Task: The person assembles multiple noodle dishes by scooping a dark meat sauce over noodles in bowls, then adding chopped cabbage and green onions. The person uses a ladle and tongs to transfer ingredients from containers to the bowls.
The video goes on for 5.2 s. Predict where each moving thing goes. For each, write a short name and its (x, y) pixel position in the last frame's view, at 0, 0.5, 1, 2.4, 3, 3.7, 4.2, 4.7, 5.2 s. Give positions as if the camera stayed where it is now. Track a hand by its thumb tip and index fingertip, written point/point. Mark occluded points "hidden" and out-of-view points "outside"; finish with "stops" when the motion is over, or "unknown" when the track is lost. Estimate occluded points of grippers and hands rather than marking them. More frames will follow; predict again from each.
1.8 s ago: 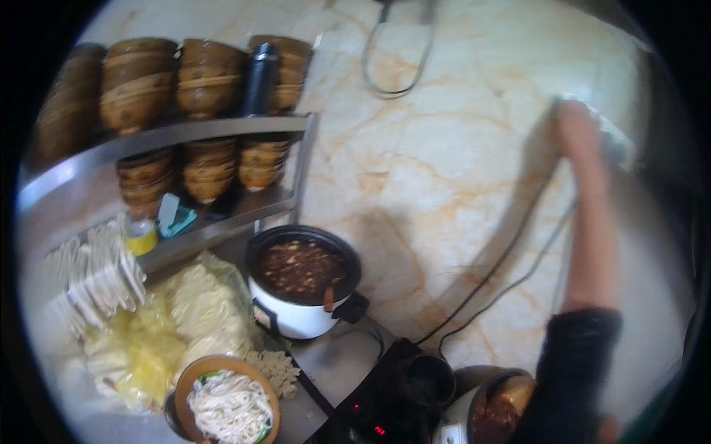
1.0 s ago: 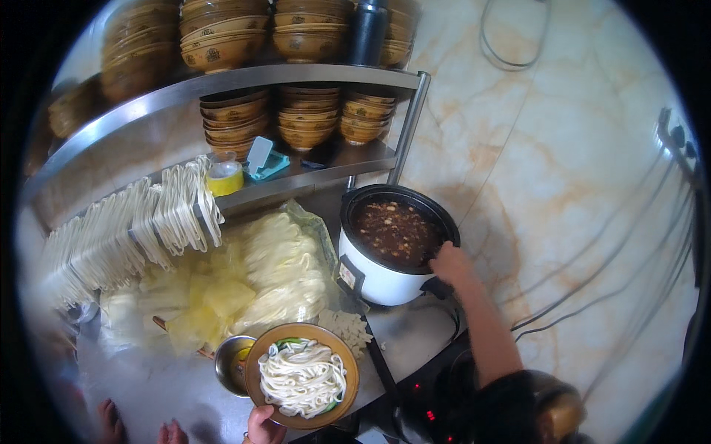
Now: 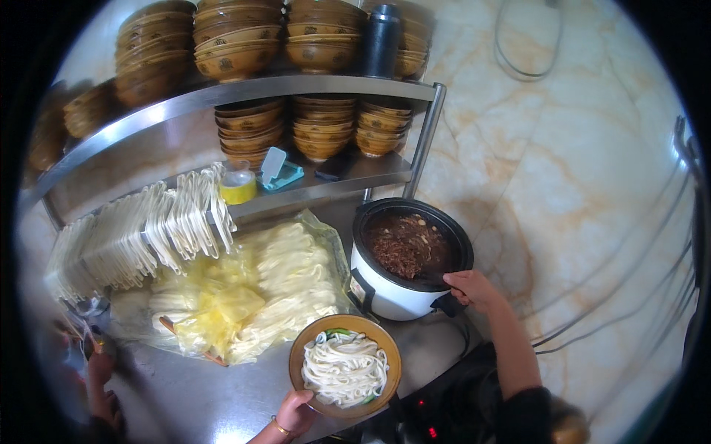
brown bowl of noodles: (344, 366) (360, 348) (376, 325) (387, 312) (411, 373) hidden hidden hidden hidden
black ladle with wooden handle: (429, 274) (431, 274) (433, 273) (440, 280) (521, 312) hidden hidden hidden hidden
left hand: (308, 394)/(322, 373) (326, 372)/(334, 354) (343, 343)/(355, 332) (352, 329)/(366, 318) (360, 402)/(374, 381) unknown
right hand: (445, 278)/(443, 285) (447, 286)/(446, 281) (454, 280)/(450, 282) (464, 333)/(473, 308) (498, 394)/(514, 375) unknown

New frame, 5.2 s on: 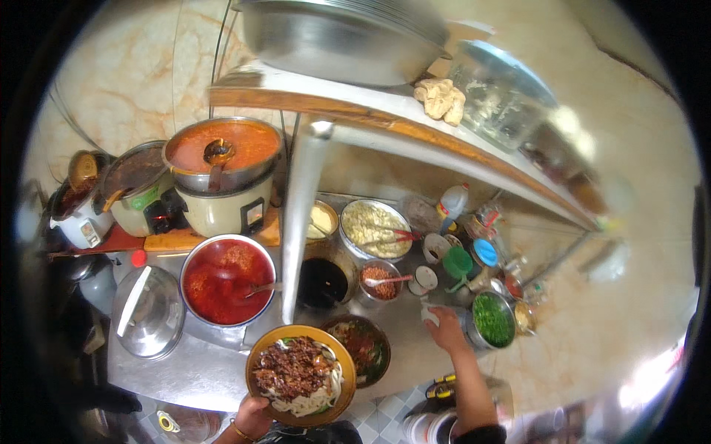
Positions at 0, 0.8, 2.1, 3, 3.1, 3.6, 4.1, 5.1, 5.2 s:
brown bowl of noodles: (300, 375) (371, 331) (354, 281) (344, 307) (341, 304) (356, 311) (375, 344) (372, 334) (362, 344)
red-handled tongs: (389, 234) (387, 249) (383, 244) (388, 241) stops
small metal spoon: (315, 224) (315, 224) (315, 224) (319, 240) (324, 239) stops
pink-handled spoon: (388, 280) (388, 280) (388, 280) (388, 280) (388, 280) hidden hidden (430, 285) (435, 292)
left hand: (263, 402)/(276, 377) (371, 366)/(355, 347) (354, 309)/(332, 295) (348, 340)/(322, 323) (344, 334)/(318, 319) (360, 344)/(326, 327) (379, 379)/(351, 367) (369, 370)/(356, 351) (364, 383)/(350, 364)
right hand: (426, 324)/(430, 311) (394, 253)/(396, 244) (393, 243)/(391, 227) (330, 239)/(325, 239) (344, 240)/(338, 239) (385, 269)/(383, 269) (404, 292)/(399, 291) (394, 292)/(387, 283) (380, 310)/(370, 297)

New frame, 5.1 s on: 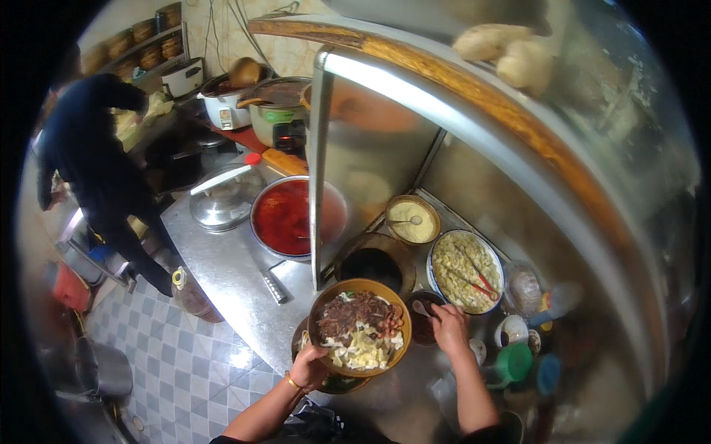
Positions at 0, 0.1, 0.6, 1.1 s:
brown bowl of noodles: (360, 329) (343, 328) (294, 333) (306, 329)
thin metal sauce ladle: hidden hidden (374, 289) (394, 282)
left hand: (321, 350)/(335, 330) (305, 355)/(318, 334) (265, 366)/(276, 344) (277, 360)/(286, 337)
right hand: (428, 320)/(430, 307) (401, 325)/(402, 306) (360, 311)/(354, 299) (415, 276)/(411, 279)

